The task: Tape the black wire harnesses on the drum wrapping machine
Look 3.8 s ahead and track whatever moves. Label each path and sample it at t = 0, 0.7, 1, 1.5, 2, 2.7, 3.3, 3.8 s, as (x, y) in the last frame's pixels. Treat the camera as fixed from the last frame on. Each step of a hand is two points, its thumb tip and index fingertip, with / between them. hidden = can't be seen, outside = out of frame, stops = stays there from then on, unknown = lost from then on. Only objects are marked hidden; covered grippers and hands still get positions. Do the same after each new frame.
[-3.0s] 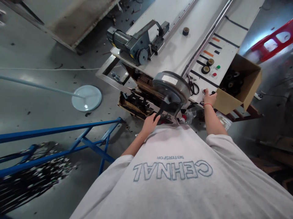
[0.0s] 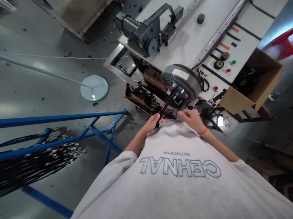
black wire harness: (164, 109) (168, 107) (169, 107) (167, 109) (165, 107) (166, 105) (166, 103) (165, 107)
left hand: (161, 114)/(163, 118) (166, 116)/(167, 119) (167, 118)/(167, 119) (165, 113)/(167, 117) (165, 113)/(163, 118) (164, 113)/(162, 119) (168, 105)/(168, 107) (166, 113)/(165, 110)

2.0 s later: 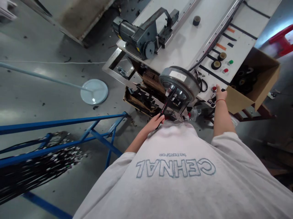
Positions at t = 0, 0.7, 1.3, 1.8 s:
left hand: (164, 114)/(163, 120) (163, 115)/(161, 121) (167, 106)/(167, 108) (165, 114)/(165, 111)

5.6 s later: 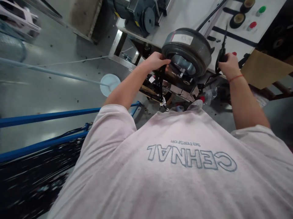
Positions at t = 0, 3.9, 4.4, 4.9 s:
black wire harness: (160, 79) (129, 108) outside outside
black scissors: (223, 52) (226, 31) hidden hidden
left hand: (172, 59)/(169, 66) (119, 123)/(137, 127) unknown

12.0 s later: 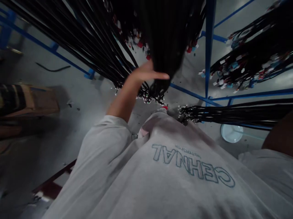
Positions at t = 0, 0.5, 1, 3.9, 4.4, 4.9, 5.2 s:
bunch of black wire harnesses: (167, 37) (292, 9) hidden outside stops
black wire harness: hidden hidden hidden hidden (211, 79) (214, 189) outside
left hand: (171, 75)/(175, 67) (227, 89)/(228, 84) (145, 66)/(148, 43) outside/(119, 16) (180, 79)/(210, 84) outside/(198, 199) outside

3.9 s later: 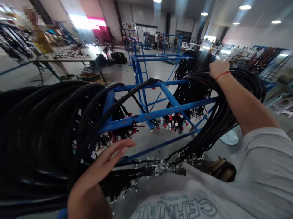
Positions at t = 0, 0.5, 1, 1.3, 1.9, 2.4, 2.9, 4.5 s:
black wire harness: hidden (192, 124) (276, 185) outside outside outside outside outside
left hand: (131, 145)/(136, 142) (195, 144)/(201, 132) outside/(283, 204) outside outside outside/(255, 211) outside outside

